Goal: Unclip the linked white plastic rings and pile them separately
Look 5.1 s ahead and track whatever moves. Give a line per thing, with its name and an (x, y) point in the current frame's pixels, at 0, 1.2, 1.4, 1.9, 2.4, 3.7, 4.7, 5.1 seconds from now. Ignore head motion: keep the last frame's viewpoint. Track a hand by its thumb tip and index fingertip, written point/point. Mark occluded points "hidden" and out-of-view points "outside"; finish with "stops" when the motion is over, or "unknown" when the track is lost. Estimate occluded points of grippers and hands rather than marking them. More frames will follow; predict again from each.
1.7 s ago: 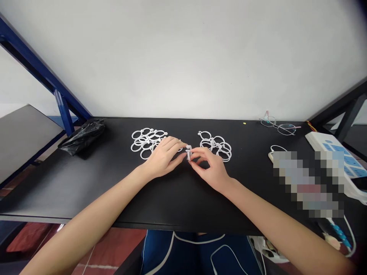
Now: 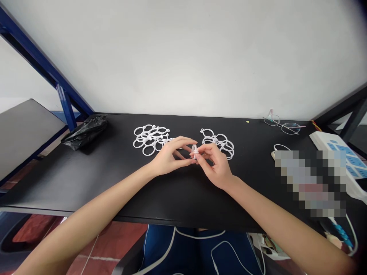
white plastic ring: (194, 153) (193, 160) (193, 160) (192, 160) (193, 160) (179, 139) (177, 139) hidden
white plastic ring: hidden hidden hidden hidden hidden (211, 142) (210, 139) (198, 144)
left hand: (195, 162)/(199, 145) (193, 170)/(201, 155) (193, 170)/(201, 155) (192, 169)/(200, 156) (192, 170)/(200, 156) (183, 144)/(182, 135) (180, 140)/(178, 135) (189, 144)/(191, 136)
right hand: (196, 156)/(197, 152) (200, 159)/(198, 161) (200, 158)/(198, 161) (199, 157)/(199, 161) (200, 158)/(199, 162) (210, 141)/(212, 139) (207, 143)/(209, 133) (198, 153)/(199, 140)

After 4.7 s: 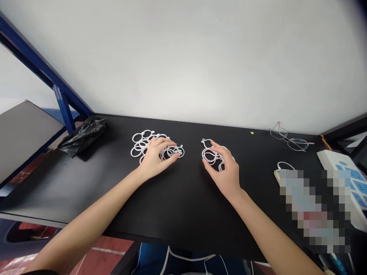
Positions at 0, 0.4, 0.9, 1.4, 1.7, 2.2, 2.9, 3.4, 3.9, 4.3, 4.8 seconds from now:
white plastic ring: (209, 156) (197, 163) (194, 167) (191, 168) (191, 167) (192, 172) (183, 168) (176, 181) stops
left hand: (179, 154)/(177, 147) (187, 162)/(190, 153) (196, 157)/(203, 168) (198, 171)/(204, 166) (198, 177)/(201, 162) (200, 183)/(200, 167) (192, 168)/(191, 163) (186, 183)/(186, 181) (177, 174)/(187, 182) (176, 165)/(186, 183) (179, 160)/(185, 185)
right hand: (206, 160)/(209, 150) (196, 171)/(198, 159) (193, 176)/(196, 162) (193, 176)/(191, 167) (201, 179)/(203, 161) (200, 170)/(197, 170) (194, 174)/(192, 173) (187, 185)/(186, 185) (186, 189)/(192, 200) (188, 191)/(191, 201) (187, 192)/(191, 202)

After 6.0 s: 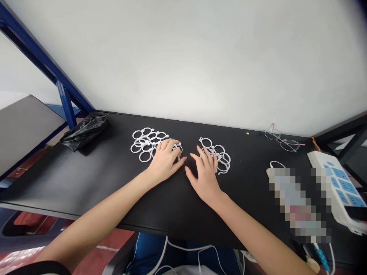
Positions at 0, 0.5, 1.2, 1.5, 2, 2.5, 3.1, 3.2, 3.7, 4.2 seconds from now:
white plastic ring: (206, 143) (206, 143) (207, 137) (197, 145) (192, 157) stops
left hand: (184, 157)/(179, 158) (182, 153)/(180, 154) (183, 156)/(183, 156) (187, 159)/(191, 150) (191, 167)/(196, 161) (191, 166)/(193, 168) (189, 167)/(194, 168) stops
right hand: (188, 166)/(190, 156) (209, 149)/(212, 139) (207, 141)/(205, 135) (201, 156)/(200, 141) (194, 166)/(193, 156) (199, 166)/(198, 154) (202, 164)/(199, 160) stops

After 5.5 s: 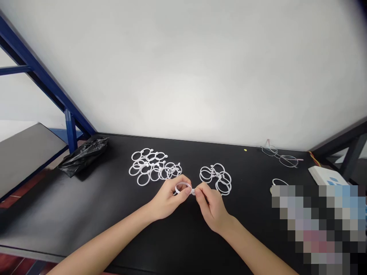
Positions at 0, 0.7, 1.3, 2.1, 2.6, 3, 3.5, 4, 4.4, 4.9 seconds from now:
white plastic ring: (183, 189) (182, 189) (183, 190) (183, 190) (183, 190) (182, 189) (178, 184) (171, 191) stops
left hand: (191, 187)/(190, 191) (191, 187)/(188, 194) (191, 188)/(189, 195) (191, 188)/(188, 195) (191, 188)/(188, 194) (191, 187)/(188, 193) (187, 184)/(182, 184) (178, 170)/(174, 164) (173, 167)/(169, 159) (170, 167)/(169, 161)
right hand: (196, 191)/(198, 202) (195, 191)/(197, 202) (195, 192)/(198, 203) (195, 192)/(198, 204) (195, 191)/(197, 203) (195, 190)/(197, 202) (195, 184)/(191, 182) (191, 186)/(188, 180) (192, 185)/(187, 178) (194, 184)/(189, 176)

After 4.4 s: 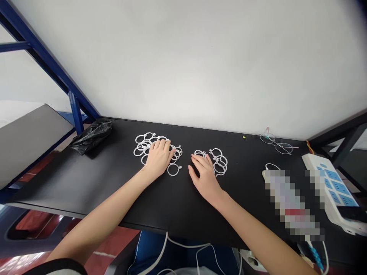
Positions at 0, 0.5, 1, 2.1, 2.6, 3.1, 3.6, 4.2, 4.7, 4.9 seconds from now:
white plastic ring: (200, 156) (199, 154) (194, 153) (186, 157) (192, 159) (188, 175) (188, 184) (190, 172) (188, 174) (187, 173)
left hand: (175, 150)/(171, 142) (172, 149)/(171, 144) (184, 159)/(188, 148) (185, 165)/(177, 165) (184, 172)/(177, 172) (183, 181)/(176, 179) (188, 190)/(184, 185) (193, 182)/(195, 173) (194, 179)/(195, 171) (194, 181)/(196, 168)
right hand: (191, 165)/(187, 159) (193, 164)/(189, 157) (194, 169)/(186, 163) (198, 174)/(192, 178) (206, 165)/(201, 169) (203, 168)/(197, 175) (204, 173)/(197, 169) (200, 172)/(197, 170) (193, 176)/(194, 174) (194, 177)/(196, 175)

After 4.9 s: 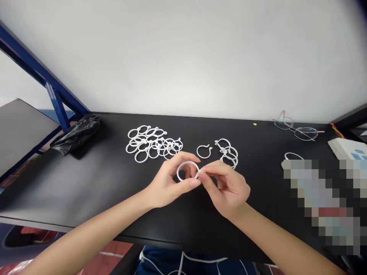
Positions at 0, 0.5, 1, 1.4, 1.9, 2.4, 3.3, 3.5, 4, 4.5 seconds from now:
white plastic ring: (204, 152) (204, 152) (204, 152) (204, 152) (204, 152) (204, 152) (204, 152) (204, 152) (201, 149) (200, 167)
left hand: (199, 181)/(200, 163) (197, 174)/(198, 170) (199, 167)/(200, 172) (200, 170)/(200, 173) (199, 167)/(197, 173) (199, 167)/(195, 176) (202, 169)/(196, 186) (196, 162)/(200, 186) (194, 165)/(193, 183) (179, 158)/(174, 155)
right hand: (199, 175)/(201, 173) (205, 174)/(205, 174) (211, 173)/(205, 183) (211, 176)/(202, 181) (209, 174)/(200, 180) (207, 174)/(198, 182) (210, 167)/(206, 180) (202, 161)/(198, 155) (192, 168)/(191, 157) (193, 167)/(190, 161)

